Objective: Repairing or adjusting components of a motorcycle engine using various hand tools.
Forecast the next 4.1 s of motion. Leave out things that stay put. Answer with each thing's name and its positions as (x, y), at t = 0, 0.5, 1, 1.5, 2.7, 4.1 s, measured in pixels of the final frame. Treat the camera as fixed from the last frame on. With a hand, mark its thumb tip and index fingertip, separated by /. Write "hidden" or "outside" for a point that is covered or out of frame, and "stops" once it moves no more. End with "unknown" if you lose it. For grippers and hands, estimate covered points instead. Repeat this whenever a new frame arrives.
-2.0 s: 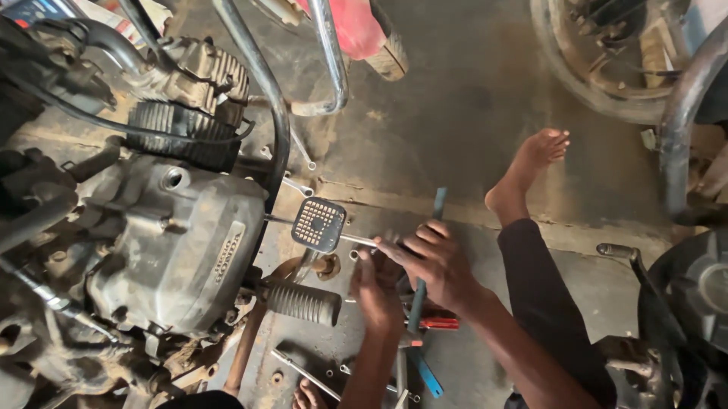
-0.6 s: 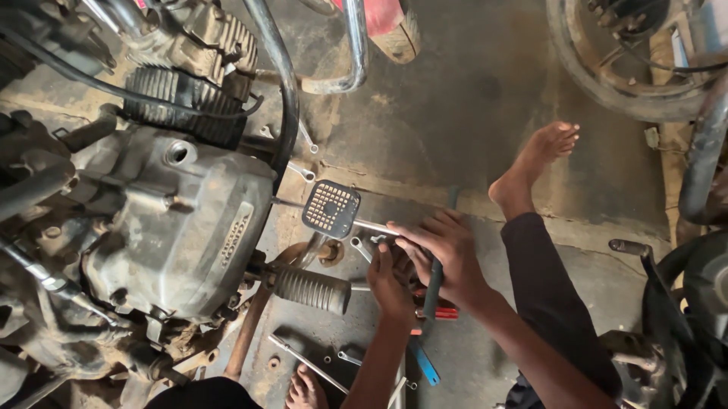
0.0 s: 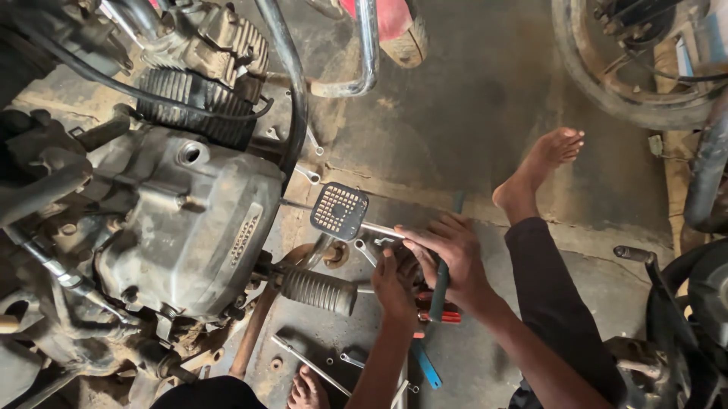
T-handle socket wrench with teal grip: (379, 228) (380, 232) (384, 255) (385, 254) (397, 213) (368, 213)
left hand: (385, 251)/(399, 243) (387, 253)/(405, 245) (415, 272)/(427, 270) (450, 357)/(448, 340) (402, 235)/(379, 202) (423, 280)/(403, 232)
right hand: (413, 248)/(401, 226) (411, 247)/(402, 229) (405, 267)/(401, 252) (410, 267)/(407, 250) (443, 233)/(434, 211) (425, 236)/(411, 206)

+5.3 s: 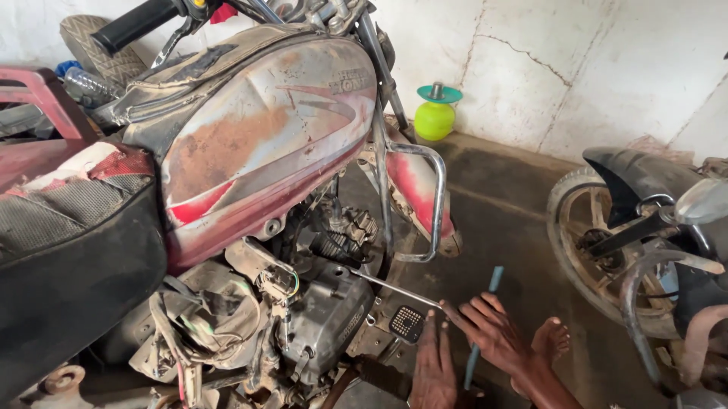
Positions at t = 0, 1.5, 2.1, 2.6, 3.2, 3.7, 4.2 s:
T-handle socket wrench with teal grip: (421, 299) (418, 298) (419, 299) (419, 299) (421, 299) (428, 300) (418, 325)
left hand: (444, 357)/(437, 324) (480, 341)/(473, 313) (481, 342)/(473, 311) (483, 339)/(472, 308) (483, 337)/(473, 304) outside/(466, 308) (504, 400)/(480, 343)
right hand: (468, 328)/(448, 301) (462, 329)/(452, 313) (460, 328)/(451, 309) (461, 322)/(453, 310) (456, 321)/(449, 303) (481, 333)/(475, 322) (473, 355)/(471, 345)

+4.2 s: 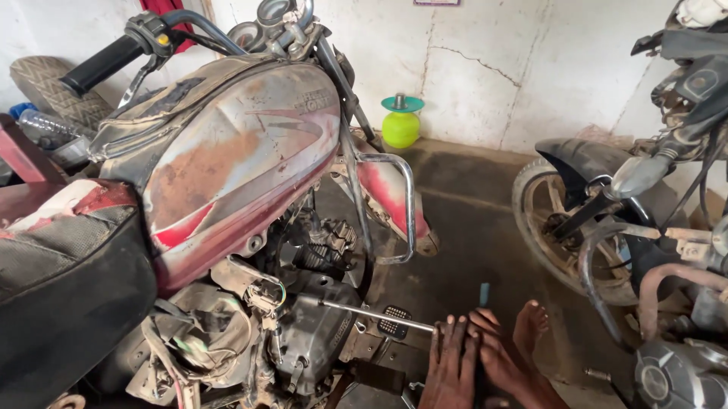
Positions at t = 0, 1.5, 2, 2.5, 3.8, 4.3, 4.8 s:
T-handle socket wrench with teal grip: (409, 323) (408, 320) (414, 325) (417, 326) (421, 305) (415, 302) (414, 295)
left hand: (498, 382)/(470, 331) (494, 365)/(478, 325) (498, 369)/(479, 324) (493, 364)/(481, 317) (494, 358)/(484, 308) (479, 359)/(481, 309) (487, 349)/(466, 302)

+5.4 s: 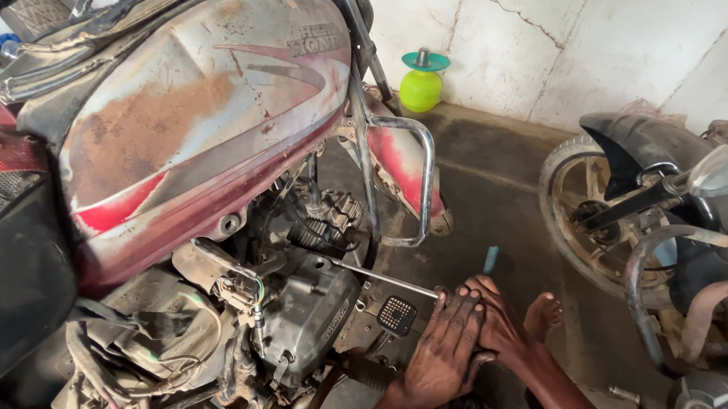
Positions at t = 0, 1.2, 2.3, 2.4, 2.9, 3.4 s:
T-handle socket wrench with teal grip: (414, 289) (414, 281) (414, 316) (414, 317) (404, 320) (382, 328)
left hand: (491, 356)/(476, 307) (486, 351)/(474, 287) (502, 398)/(498, 340) (503, 400)/(498, 340) (487, 387)/(496, 341) (492, 397)/(497, 349)
right hand: (455, 315)/(450, 296) (470, 308)/(466, 285) (474, 345)/(467, 322) (473, 346)/(465, 323) (386, 386)/(382, 346) outside

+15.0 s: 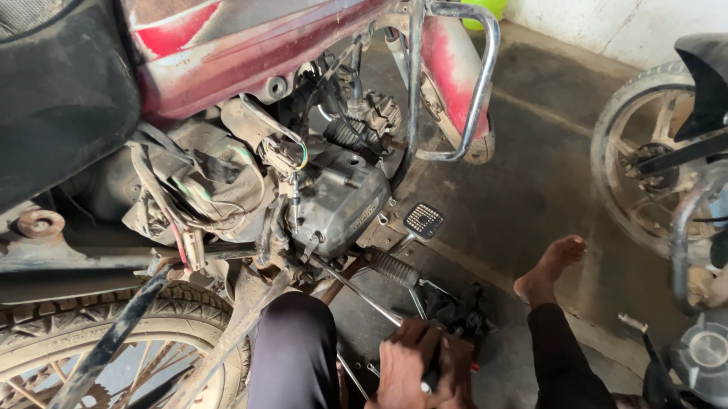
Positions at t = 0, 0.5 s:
left hand: (446, 364)/(437, 337) (461, 356)/(456, 334)

